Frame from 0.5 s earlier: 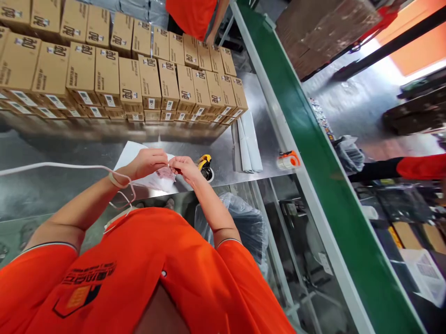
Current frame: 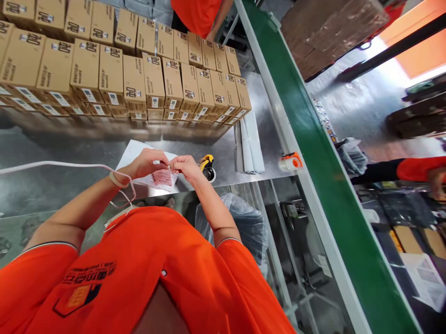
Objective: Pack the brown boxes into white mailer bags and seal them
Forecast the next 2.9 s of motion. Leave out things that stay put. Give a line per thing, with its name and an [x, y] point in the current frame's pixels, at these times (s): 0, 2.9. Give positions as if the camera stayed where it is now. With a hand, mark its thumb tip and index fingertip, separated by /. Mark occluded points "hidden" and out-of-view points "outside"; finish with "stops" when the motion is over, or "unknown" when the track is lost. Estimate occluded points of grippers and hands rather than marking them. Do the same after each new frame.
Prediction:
right hand: [170, 166]/[169, 166] [174, 177]/[177, 185]

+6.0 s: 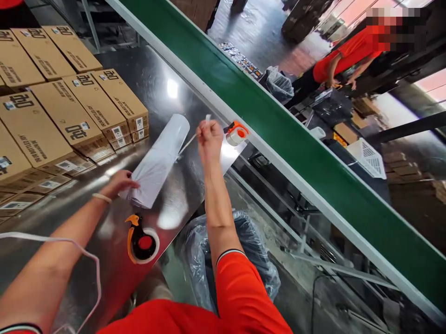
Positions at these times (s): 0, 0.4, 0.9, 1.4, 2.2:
stack of white mailer bags: [160, 161] [155, 161] [157, 164] [163, 163] [145, 161]
thin white tie strip: [190, 141] [198, 172] [202, 195] [198, 184] [198, 184]
left hand: [142, 182]/[135, 175] [147, 184]/[138, 172] [168, 195]/[168, 189] [137, 176]/[136, 172] [150, 186]/[147, 182]
right hand: [208, 118]/[207, 129] [238, 147]/[239, 156] [225, 197]/[230, 202] [161, 181]/[155, 175] [156, 169]/[159, 172]

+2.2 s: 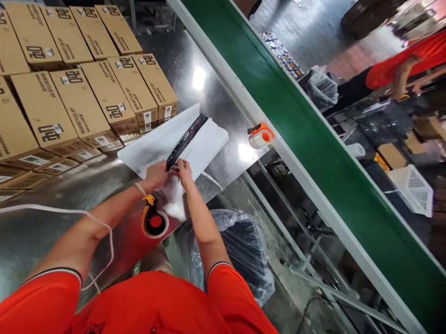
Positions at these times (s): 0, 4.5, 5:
stack of white mailer bags: [171, 148] outside outside
curled bundle of white mailer bags: [206, 148] [183, 160] [183, 160]
left hand: [168, 172]/[165, 168] outside unknown
right hand: [176, 158]/[177, 161] [34, 241]/[47, 242] unknown

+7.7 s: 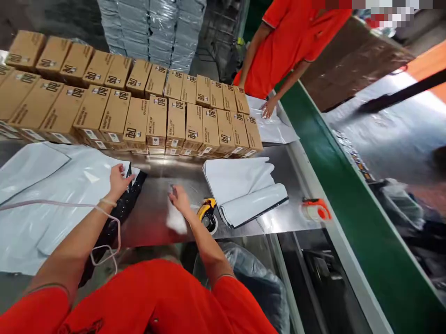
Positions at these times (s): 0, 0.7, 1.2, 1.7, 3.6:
stack of white mailer bags: [59, 204] [82, 202] stops
brown cardboard box: [176, 122] [176, 122] [176, 123] [177, 132] [219, 189]
brown cardboard box: hidden [173, 153] [172, 155] [172, 166] hidden
left hand: [133, 174]/[123, 165] [170, 162]/[167, 154] [172, 163]/[166, 152] unknown
right hand: [171, 195]/[169, 187] [176, 159]/[179, 151] [174, 160]/[178, 151] [175, 174]/[179, 164] [226, 209]/[223, 201]

